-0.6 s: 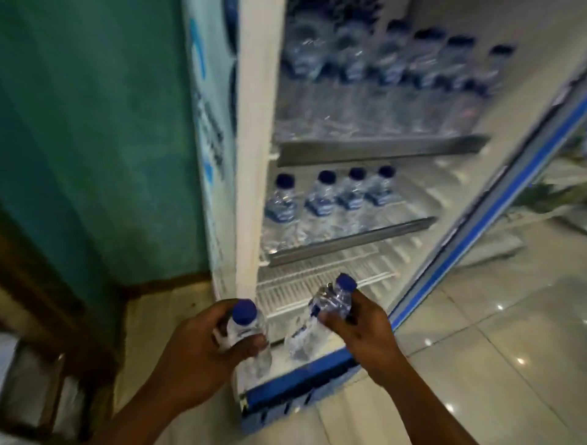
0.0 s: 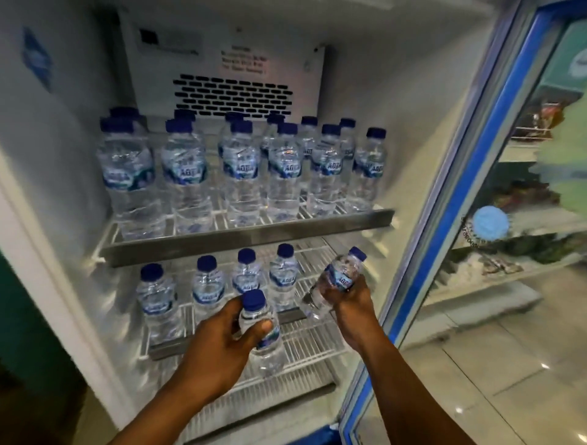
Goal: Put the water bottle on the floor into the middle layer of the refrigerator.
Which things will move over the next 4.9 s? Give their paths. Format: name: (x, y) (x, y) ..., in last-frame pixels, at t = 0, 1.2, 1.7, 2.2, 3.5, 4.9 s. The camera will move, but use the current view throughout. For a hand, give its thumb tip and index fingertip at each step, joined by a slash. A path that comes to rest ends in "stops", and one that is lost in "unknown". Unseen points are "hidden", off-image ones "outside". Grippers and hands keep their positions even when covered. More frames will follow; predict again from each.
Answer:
small clear water bottle with blue cap: (333, 283) (313, 269) stops
small clear water bottle with blue cap: (261, 332) (287, 317) (299, 310) (349, 290) (346, 262) (347, 263)
left hand: (270, 321)/(264, 299) (294, 312)/(286, 287) (305, 305)/(301, 280) (338, 293)/(321, 262) (296, 327)/(292, 291) (268, 367)/(267, 326)
right hand: (319, 291)/(334, 270) (304, 293)/(313, 266) (318, 292)/(322, 274) (337, 309)/(346, 282) (334, 282)/(350, 263) (339, 288)/(350, 269)

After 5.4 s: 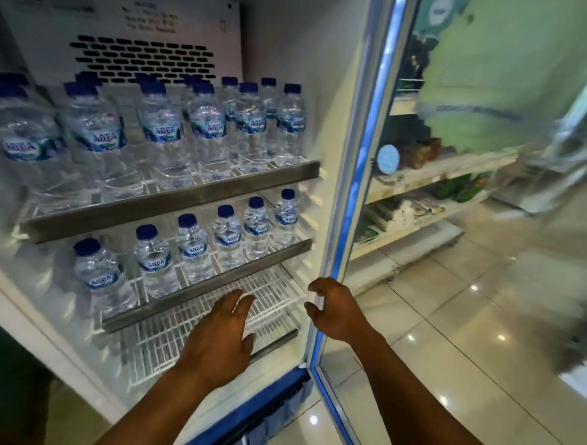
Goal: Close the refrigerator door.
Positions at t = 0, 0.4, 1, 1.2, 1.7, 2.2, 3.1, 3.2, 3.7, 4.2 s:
blue-framed glass refrigerator door: (468, 211) (468, 211) (468, 211) (533, 272) (474, 284) (304, 276) (269, 206) (273, 203) (276, 197) (263, 192)
left hand: (257, 333)/(254, 291) outside/(274, 401) outside outside unknown
right hand: (310, 308)/(313, 291) (375, 433)/(383, 390) outside unknown

